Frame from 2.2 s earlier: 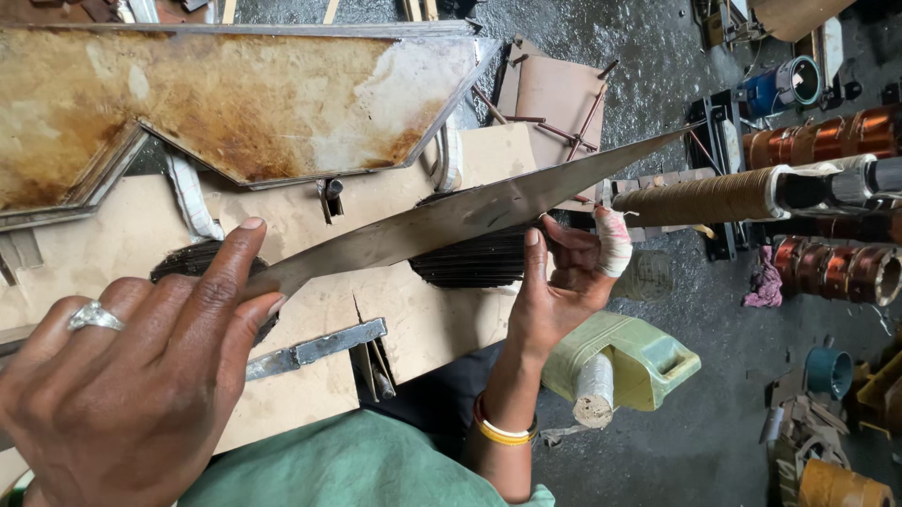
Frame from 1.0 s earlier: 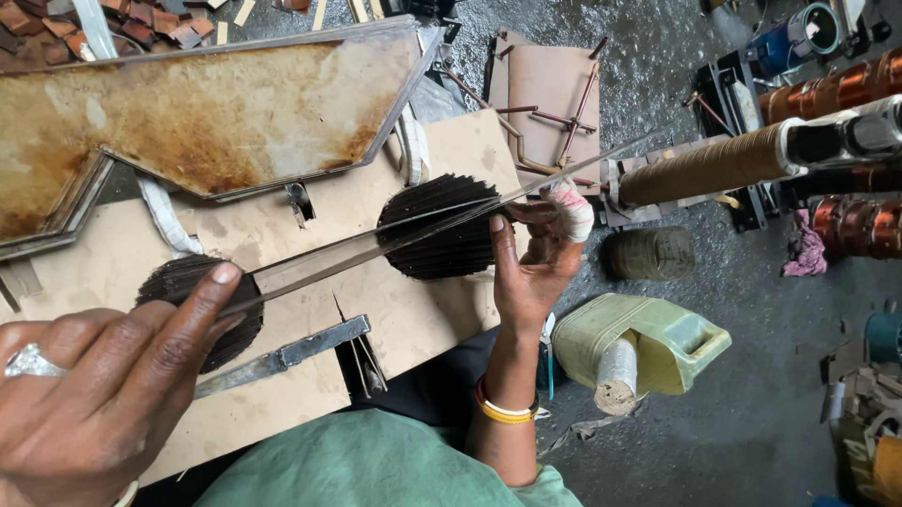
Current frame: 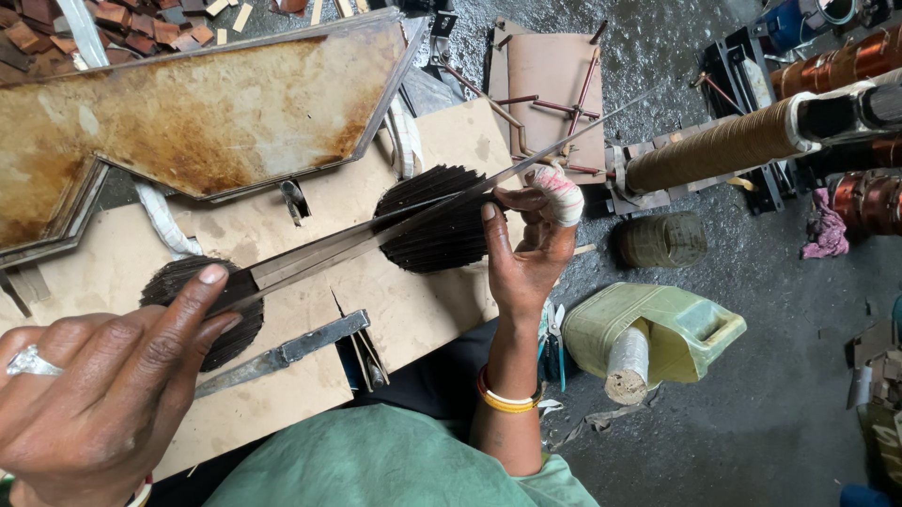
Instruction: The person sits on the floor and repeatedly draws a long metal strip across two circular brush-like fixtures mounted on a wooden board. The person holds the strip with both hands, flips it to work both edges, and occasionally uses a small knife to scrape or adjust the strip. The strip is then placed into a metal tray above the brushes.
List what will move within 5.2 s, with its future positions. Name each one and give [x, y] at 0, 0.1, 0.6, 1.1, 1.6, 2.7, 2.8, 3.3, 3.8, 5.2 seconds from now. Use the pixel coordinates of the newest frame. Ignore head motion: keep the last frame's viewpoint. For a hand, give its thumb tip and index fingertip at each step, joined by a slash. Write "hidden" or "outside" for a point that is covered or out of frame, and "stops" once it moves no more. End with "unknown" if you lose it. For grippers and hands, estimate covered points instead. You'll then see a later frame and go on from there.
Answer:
long notched steel strip: [242, 299] [243, 296] [227, 274] [217, 275] [195, 286] [180, 297] [181, 297] [176, 297] [192, 293] [91, 334]
left hand: [215, 319]/[218, 261] [218, 318]/[218, 264] [192, 306]/[200, 258] [187, 274]/[221, 221] [176, 278]/[205, 232] [140, 301]/[126, 294] [142, 297]/[127, 291] [166, 306]/[134, 305] [181, 293]/[159, 287] outside
right hand: [488, 208]/[537, 177] [488, 208]/[537, 177] [488, 203]/[554, 167] [581, 127]/[602, 92] [569, 144]/[581, 117] [582, 162]/[601, 133] [580, 163]/[602, 135] [569, 163]/[585, 134] [582, 164]/[597, 131] [341, 243]/[289, 214]

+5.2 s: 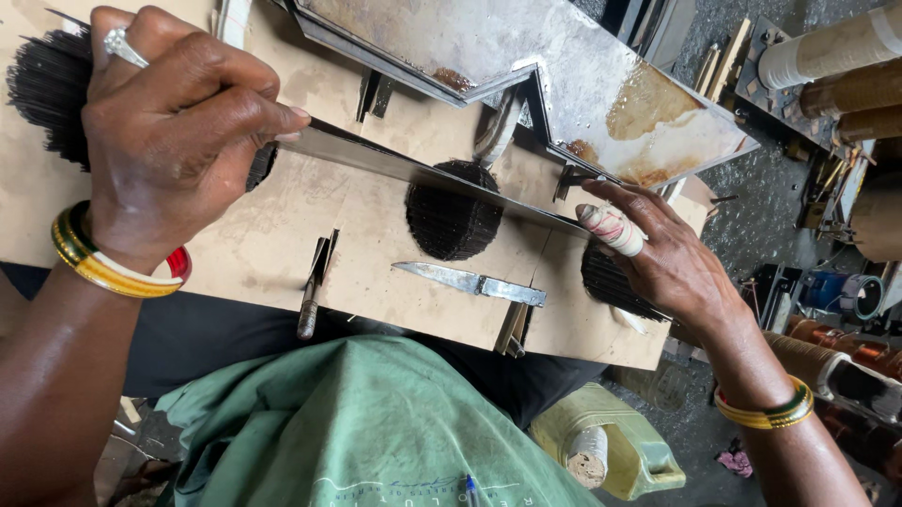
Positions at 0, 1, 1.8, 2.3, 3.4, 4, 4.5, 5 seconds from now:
long notched steel strip: [444, 183] [445, 181] [448, 181] [472, 192] stops
long notched steel strip: [543, 34] [543, 34] [543, 34] [543, 34] [547, 28] [479, 96] [395, 262] [425, 186]
left hand: [260, 131]/[270, 136] [264, 103]/[252, 116] [245, 124]/[253, 127] [344, 136]/[334, 98] [505, 81]/outside [563, 128]/[650, 128] [144, 185]/[166, 171] [38, 49]/[46, 63]
right hand: [592, 236]/[578, 189] [587, 234]/[562, 194] [576, 228]/[550, 188] [564, 237]/[588, 150] [536, 106]/outside [616, 227]/[731, 127] [578, 322]/[576, 294] [560, 251]/[574, 212]

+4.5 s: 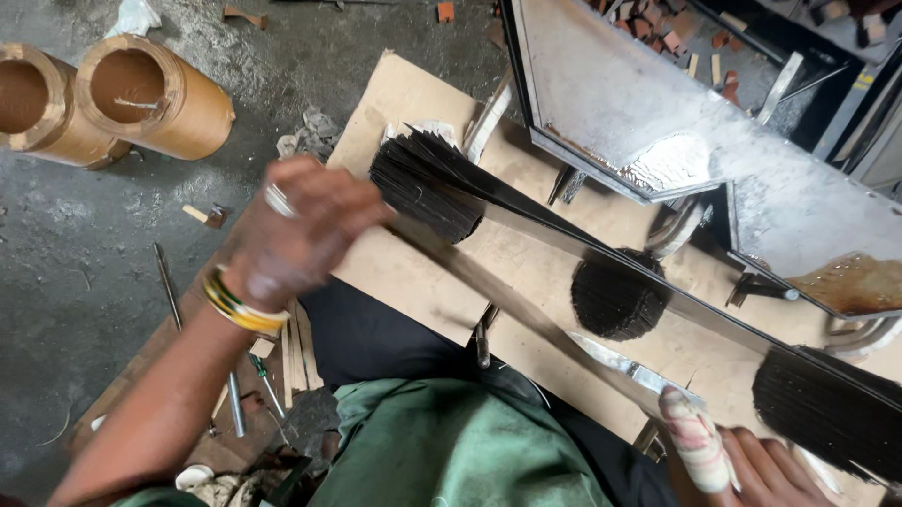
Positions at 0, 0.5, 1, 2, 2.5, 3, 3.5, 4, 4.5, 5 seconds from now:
long notched steel strip: [528, 313] [588, 247] [591, 255] [608, 236] [594, 249] [592, 267] [576, 311] [610, 257] [608, 261] [645, 259]
left hand: [376, 205]/[399, 198] [367, 113]/[375, 120] [374, 118]/[378, 122] [394, 96]/[391, 82] [356, 97]/[356, 86] [341, 130]/[336, 136] [348, 145]/[345, 149] [347, 134]/[355, 138] [347, 141]/[356, 138] [624, 238]/[615, 237]
right hand: [699, 440]/[702, 407] [696, 346]/[720, 309] [692, 339]/[718, 313] [664, 309]/[710, 270] [652, 298]/[680, 269] [678, 337]/[702, 331] [689, 394]/[700, 361] [713, 308]/[777, 289] [703, 301]/[775, 284] [708, 303]/[759, 296]

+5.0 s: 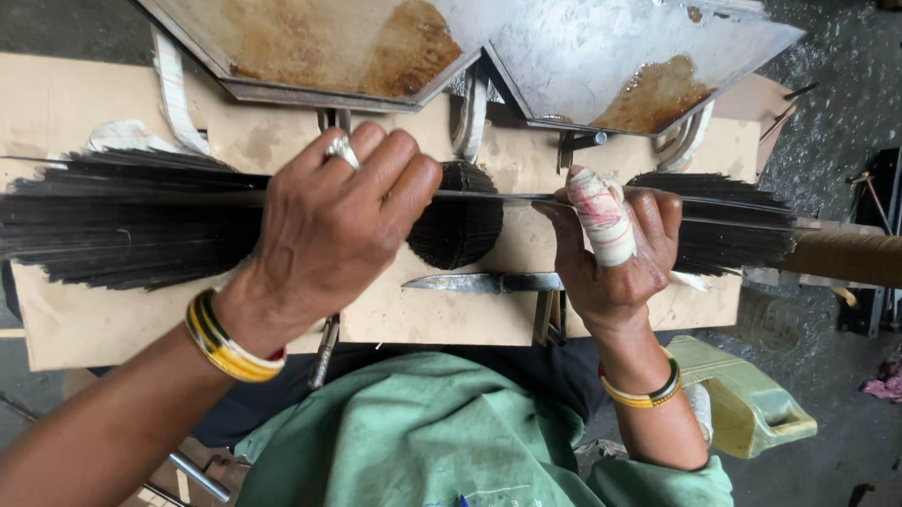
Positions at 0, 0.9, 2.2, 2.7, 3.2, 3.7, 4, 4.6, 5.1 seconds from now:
long notched steel strip: [444, 197] [442, 193] [440, 199] [437, 201] [429, 194] [431, 194] [438, 191] [425, 187] [422, 192]
small metal knife: [490, 283] [489, 287] [559, 241] [591, 240] [492, 298] stops
left hand: [410, 186]/[394, 194] [421, 200]/[403, 197] [424, 201]/[418, 200] [426, 202]/[414, 200] [418, 191]/[402, 198] [420, 201]/[396, 199] [420, 205]/[397, 203] [286, 211]/[310, 110] [324, 225]/[348, 118]
right hand: [544, 199]/[576, 178] [547, 308]/[526, 262] [579, 275]/[568, 251] [664, 269]/[642, 240] [589, 279]/[641, 268] [637, 206]/[640, 184] [643, 208]/[649, 190] [594, 194]/[593, 145] [601, 194]/[600, 156]

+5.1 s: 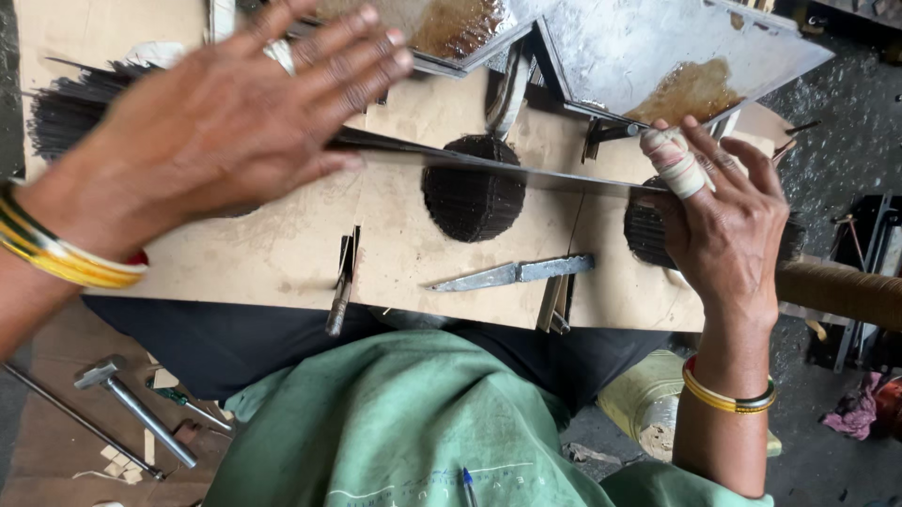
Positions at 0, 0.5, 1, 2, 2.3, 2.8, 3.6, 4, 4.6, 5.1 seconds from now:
long notched steel strip: [543, 8] [543, 8] outside outside [482, 185] [508, 177] [503, 179] [513, 172] [516, 180] [543, 170]
left hand: [373, 173]/[418, 61] [384, 169]/[432, 49] [487, 72]/outside [573, 25]/outside [528, 229]/[494, 200] [578, 196]/[545, 170] [566, 195]/[549, 162] [563, 189]/[533, 170] [613, 195]/[620, 159] [663, 164]/[677, 151]
right hand: [644, 183]/[652, 142] [644, 184]/[670, 142] [588, 88]/outside [580, 103]/outside [839, 228]/outside [870, 213]/outside [876, 224]/outside [877, 224]/outside [889, 231]/outside [895, 220]/outside

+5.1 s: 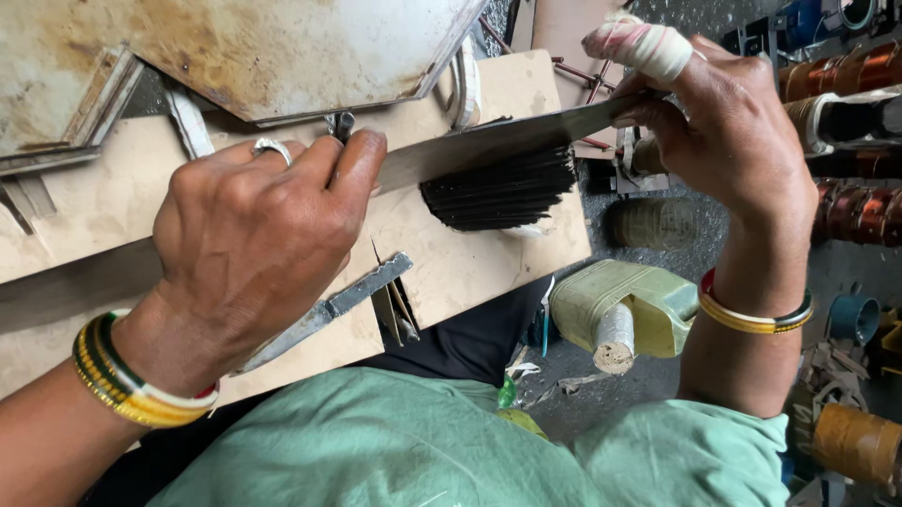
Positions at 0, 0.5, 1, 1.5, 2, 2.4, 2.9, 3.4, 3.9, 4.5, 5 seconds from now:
long notched steel strip: [275, 208] [267, 215] [286, 215] [291, 235] [293, 231] [298, 215] [307, 226] [309, 229] [309, 232] [298, 226] [311, 220]
left hand: [345, 165]/[353, 143] [346, 169]/[378, 127] [349, 184]/[376, 134] [371, 180]/[386, 134] [376, 193]/[377, 137] [352, 197]/[379, 142] [356, 210]/[378, 156] [359, 203]/[382, 149] [376, 197]/[386, 143] [372, 205]/[401, 143] [366, 200]/[423, 136]
right hand: [643, 97]/[622, 50] [655, 113]/[753, 68] [555, 156]/[659, 148] [558, 157]/[660, 154] [560, 161]/[658, 154] [557, 166]/[629, 154] [555, 167]/[597, 143] [560, 161]/[575, 148] [556, 170]/[574, 160] [550, 169]/[572, 160] [545, 165]/[569, 154]

